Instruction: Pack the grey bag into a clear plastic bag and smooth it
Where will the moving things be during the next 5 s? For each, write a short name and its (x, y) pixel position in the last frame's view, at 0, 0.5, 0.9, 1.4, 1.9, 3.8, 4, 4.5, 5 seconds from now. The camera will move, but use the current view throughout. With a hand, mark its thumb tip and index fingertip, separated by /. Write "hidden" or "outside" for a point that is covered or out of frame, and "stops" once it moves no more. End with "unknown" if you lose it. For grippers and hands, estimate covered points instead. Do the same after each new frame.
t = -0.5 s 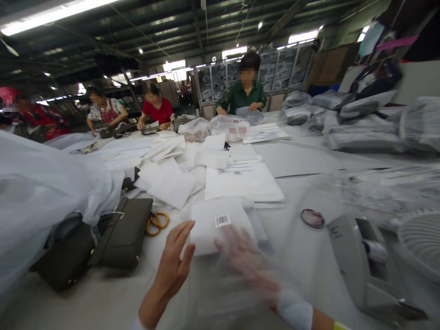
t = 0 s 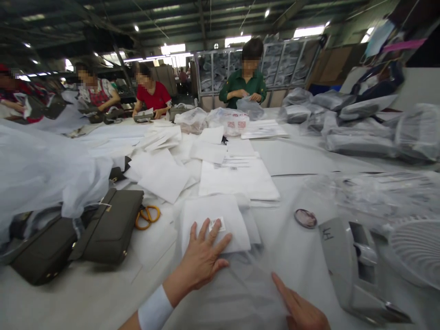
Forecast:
clear plastic bag with barcode label and white insert: (223, 252) (214, 251) (213, 241) (215, 232) (220, 247) (228, 230) (223, 247) (225, 252) (228, 245)
grey handbag: hidden hidden hidden hidden (213, 234) (226, 228) (224, 233) stops
left hand: (225, 259)/(230, 234) (228, 262)/(232, 236) (189, 257)/(169, 241) (190, 260)/(197, 255) (275, 305)/(271, 288) (230, 263)/(231, 232) (196, 258)/(175, 235) (196, 276)/(194, 275) (168, 288)/(164, 281)
right hand: (298, 302)/(279, 276) (258, 250)/(249, 229) (217, 234)/(212, 218) (227, 234)/(221, 215) (269, 250)/(249, 247) (203, 255)/(199, 233) (214, 261)/(211, 233) (219, 258)/(214, 232) (220, 258)/(214, 233)

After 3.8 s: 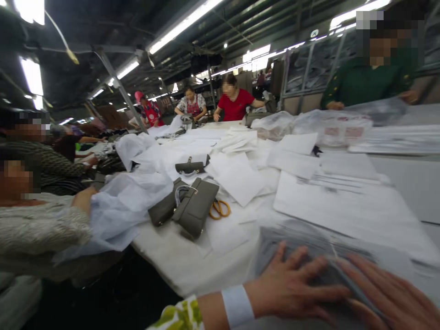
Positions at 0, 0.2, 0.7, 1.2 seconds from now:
clear plastic bag with barcode label and white insert: (327, 275) (312, 290) (312, 298) (320, 293)
grey handbag: (323, 270) (315, 274) (315, 275) (319, 275)
left hand: (330, 320)/(336, 280) (273, 281)/(247, 244) (270, 301)/(263, 298) (243, 293)/(237, 283)
right hand: (279, 283)/(277, 255) (294, 300)/(295, 264) (302, 301)/(298, 265) (303, 301)/(299, 266)

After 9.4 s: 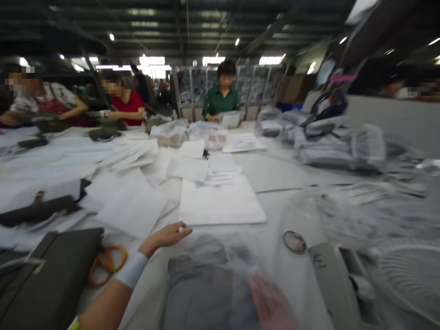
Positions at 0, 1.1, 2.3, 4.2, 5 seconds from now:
clear plastic bag with barcode label and white insert: (213, 284) (213, 280) (216, 302) outside outside
grey handbag: (210, 295) (210, 288) (212, 296) (214, 304) (214, 304)
left hand: (185, 230)/(181, 234) (215, 227)/(207, 230) outside/(213, 308) outside outside
right hand: (245, 319)/(246, 282) (218, 301)/(204, 285) outside/(231, 323) outside outside

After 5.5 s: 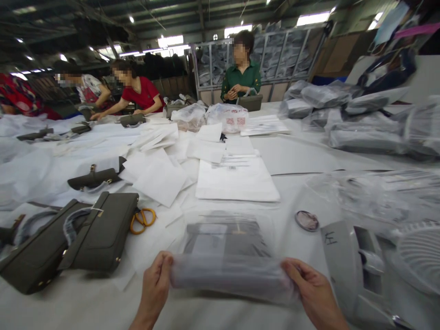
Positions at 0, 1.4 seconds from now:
left hand: (169, 259)/(171, 268) (178, 260)/(175, 276)
right hand: (287, 266)/(282, 266) (257, 288)/(244, 277)

